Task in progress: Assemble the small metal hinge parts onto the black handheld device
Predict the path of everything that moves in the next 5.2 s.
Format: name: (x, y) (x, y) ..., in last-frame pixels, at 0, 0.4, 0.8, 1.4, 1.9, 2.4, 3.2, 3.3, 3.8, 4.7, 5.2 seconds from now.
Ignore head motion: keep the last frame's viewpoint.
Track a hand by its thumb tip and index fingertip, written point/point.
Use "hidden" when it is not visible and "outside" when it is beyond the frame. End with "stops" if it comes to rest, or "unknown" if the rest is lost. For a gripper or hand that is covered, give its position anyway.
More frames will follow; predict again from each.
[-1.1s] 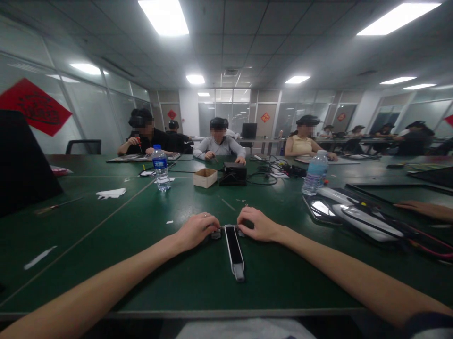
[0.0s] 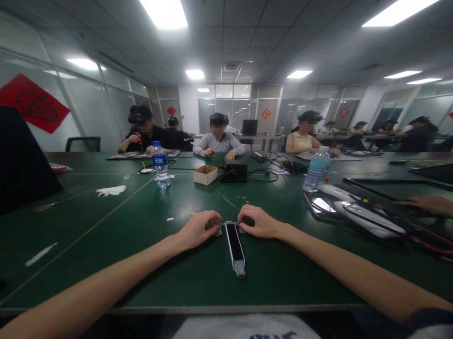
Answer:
left hand: (217, 227)/(221, 224) (219, 228)/(221, 224) (218, 229)/(222, 225) (218, 229)/(222, 225) (217, 229)/(222, 226) (218, 229)/(222, 225) (217, 229)/(222, 226) (218, 228)/(222, 226) (220, 229)/(224, 226) (221, 225)/(224, 222) (228, 229)/(230, 229)
right hand: (241, 226)/(240, 226) (247, 207)/(243, 200) (247, 209)/(246, 209) (241, 227)/(240, 224) (239, 226)/(240, 225) (239, 220)/(242, 225) (240, 215)/(242, 224) (241, 217)/(242, 225) (243, 212)/(240, 212) (247, 208)/(246, 208) (234, 232)/(230, 230)

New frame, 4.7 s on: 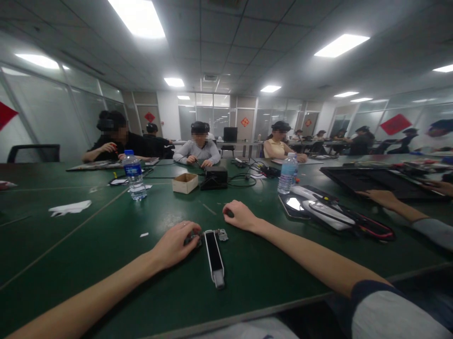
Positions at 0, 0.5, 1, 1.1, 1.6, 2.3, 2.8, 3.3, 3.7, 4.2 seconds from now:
right hand: (225, 216)/(224, 216) (209, 243)/(205, 241) (209, 244)/(204, 244) (211, 240)/(207, 239) (219, 236)/(219, 235) stops

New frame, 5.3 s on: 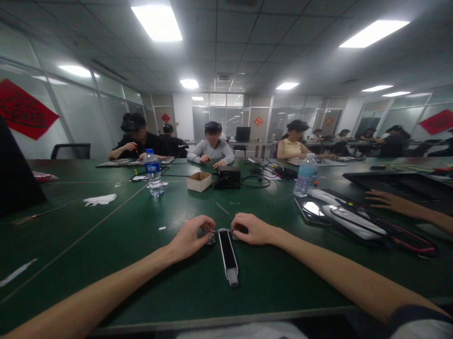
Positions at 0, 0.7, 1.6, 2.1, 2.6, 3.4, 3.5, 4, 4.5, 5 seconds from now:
long black device with silver rim: (228, 256) (228, 256) (228, 256) (228, 256) (228, 256) (243, 238) hidden hidden hidden hidden
small metal hinge: (211, 239) (210, 239) (210, 239) (210, 240) (210, 240) (225, 221) (237, 207) hidden hidden hidden
left hand: (210, 234)/(214, 228) (212, 233)/(212, 234) (210, 234)/(210, 236) (213, 235)/(211, 237) (214, 235)/(211, 237) (212, 228)/(211, 230) stops
right hand: (234, 233)/(234, 233) (234, 233)/(234, 233) (234, 234)/(234, 233) (235, 233)/(234, 233) (235, 233)/(234, 233) (233, 227)/(233, 227) (246, 212)/(245, 213) (273, 192)/(272, 188) stops

